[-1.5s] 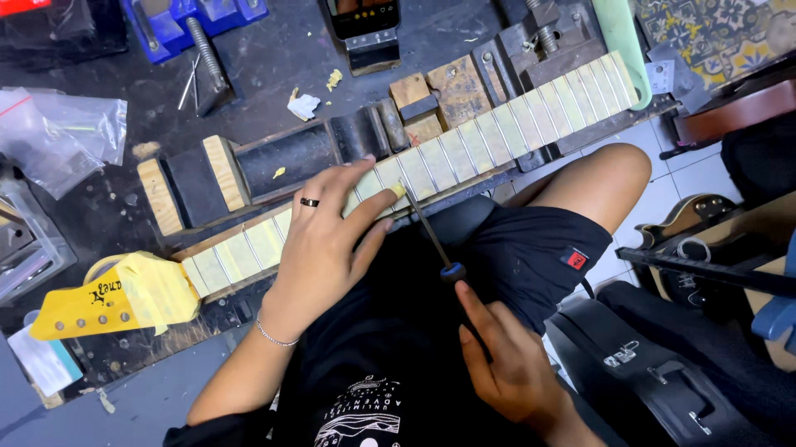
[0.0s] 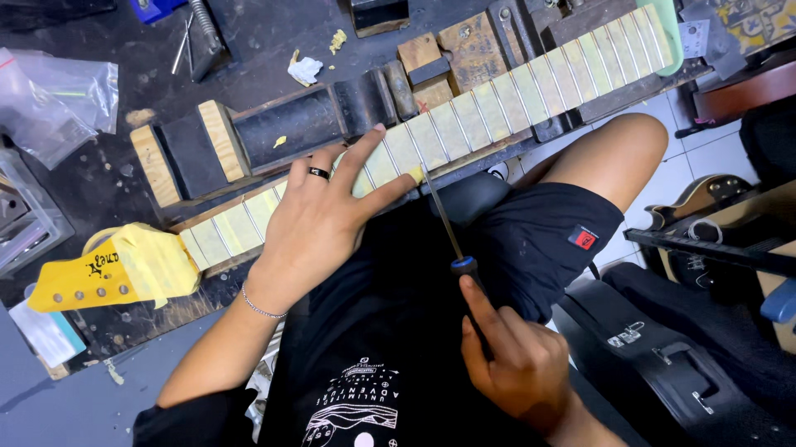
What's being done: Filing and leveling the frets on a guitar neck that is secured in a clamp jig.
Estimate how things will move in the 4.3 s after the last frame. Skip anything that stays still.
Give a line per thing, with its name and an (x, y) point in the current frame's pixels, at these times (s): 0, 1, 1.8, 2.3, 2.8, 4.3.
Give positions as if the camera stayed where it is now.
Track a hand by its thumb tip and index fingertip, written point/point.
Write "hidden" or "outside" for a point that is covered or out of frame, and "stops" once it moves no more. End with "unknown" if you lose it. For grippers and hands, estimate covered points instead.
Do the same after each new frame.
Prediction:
metal file with black and blue handle: (463, 263) (457, 244) (460, 226) (465, 229) (472, 225) (454, 244)
left hand: (346, 197)/(408, 177) (354, 197)/(407, 173) (352, 193)/(408, 173) (353, 196)/(405, 174) (366, 192)/(399, 171) (368, 204)/(402, 178)
right hand: (468, 319)/(465, 281) (465, 293)/(465, 253) (485, 285)/(478, 234) (489, 288)/(482, 238) (509, 278)/(491, 229) (474, 299)/(474, 254)

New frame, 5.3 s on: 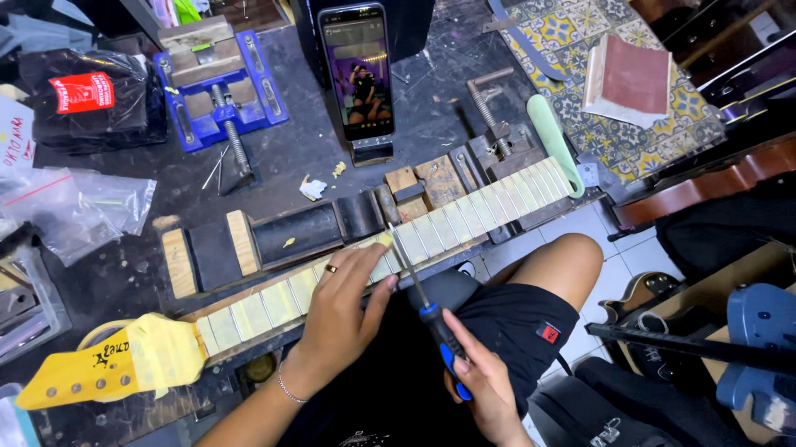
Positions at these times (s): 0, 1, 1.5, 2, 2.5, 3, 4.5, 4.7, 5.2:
metal file with black and blue handle: (429, 310) (425, 344) (418, 337) (414, 327) (412, 339) (413, 337) (419, 332) (423, 334) (429, 328)
left hand: (392, 283)/(386, 246) (354, 264)/(366, 259) (340, 269)/(349, 251) (353, 273)/(355, 241) (330, 268)/(329, 246) (356, 288)/(346, 264) (392, 307)/(386, 260) (377, 292)/(365, 249) (413, 307)/(408, 263)
right hand: (456, 358)/(445, 311) (465, 384)/(442, 341) (461, 374)/(433, 334) (454, 365)/(429, 326) (457, 373)/(431, 335) (456, 375)/(430, 336) (463, 373)/(436, 332) (468, 376)/(439, 336) (472, 373)/(445, 331)

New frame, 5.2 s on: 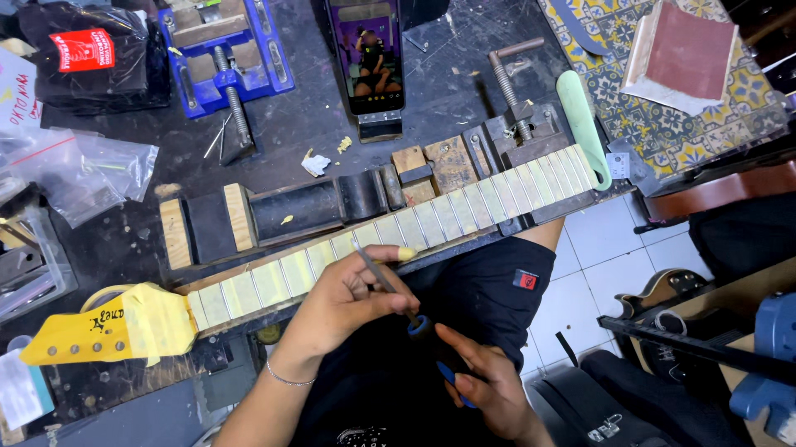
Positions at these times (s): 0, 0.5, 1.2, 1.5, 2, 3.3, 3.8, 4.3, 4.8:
left hand: (401, 302)/(402, 254) (373, 294)/(373, 246) (403, 309)/(406, 265) (405, 314)/(410, 267) (397, 299)/(399, 257) (357, 255)/(347, 225) (354, 253)/(343, 223) (343, 254)/(344, 214) (410, 317)/(413, 263)

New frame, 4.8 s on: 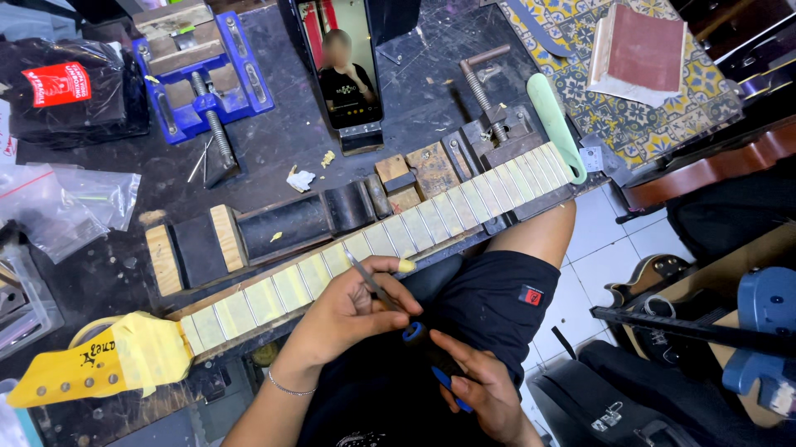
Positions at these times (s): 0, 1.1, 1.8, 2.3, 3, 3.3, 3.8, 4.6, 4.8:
metal file with black and blue handle: (413, 330) (412, 331) (387, 332) (375, 339) (376, 334) (380, 332) (385, 332) (398, 327) (401, 325)
left hand: (404, 320)/(403, 267) (403, 320)/(403, 270) (378, 330)/(372, 277) (364, 334)/(358, 282) (368, 330)/(360, 279) (372, 327)/(364, 277) (375, 327)/(369, 279) (390, 321)/(391, 274) (395, 320)/(397, 274)
right hand: (453, 376)/(429, 333) (452, 374)/(428, 330) (431, 370)/(404, 328) (425, 374)/(390, 332) (426, 369)/(393, 327) (430, 367)/(397, 325) (432, 368)/(400, 324) (440, 367)/(416, 321) (441, 365)/(419, 319)

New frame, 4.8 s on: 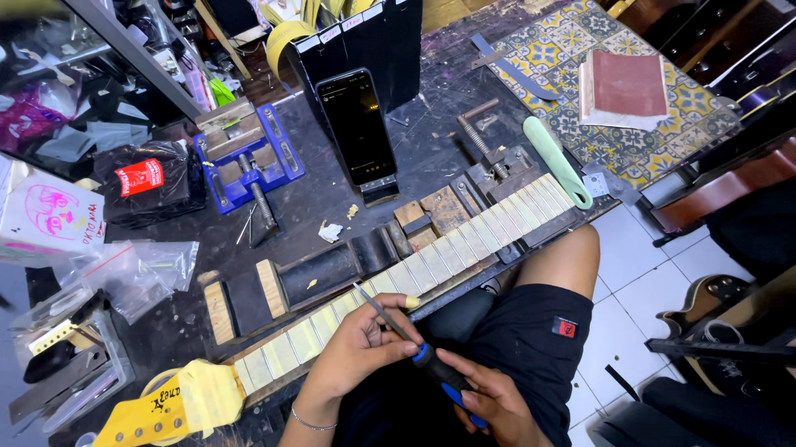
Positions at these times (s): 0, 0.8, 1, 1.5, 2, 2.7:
left hand: (413, 347)/(413, 306) (417, 344)/(417, 303) (417, 343)/(415, 301) (403, 329)/(398, 293) (387, 316)/(381, 288) (412, 336)/(406, 298)

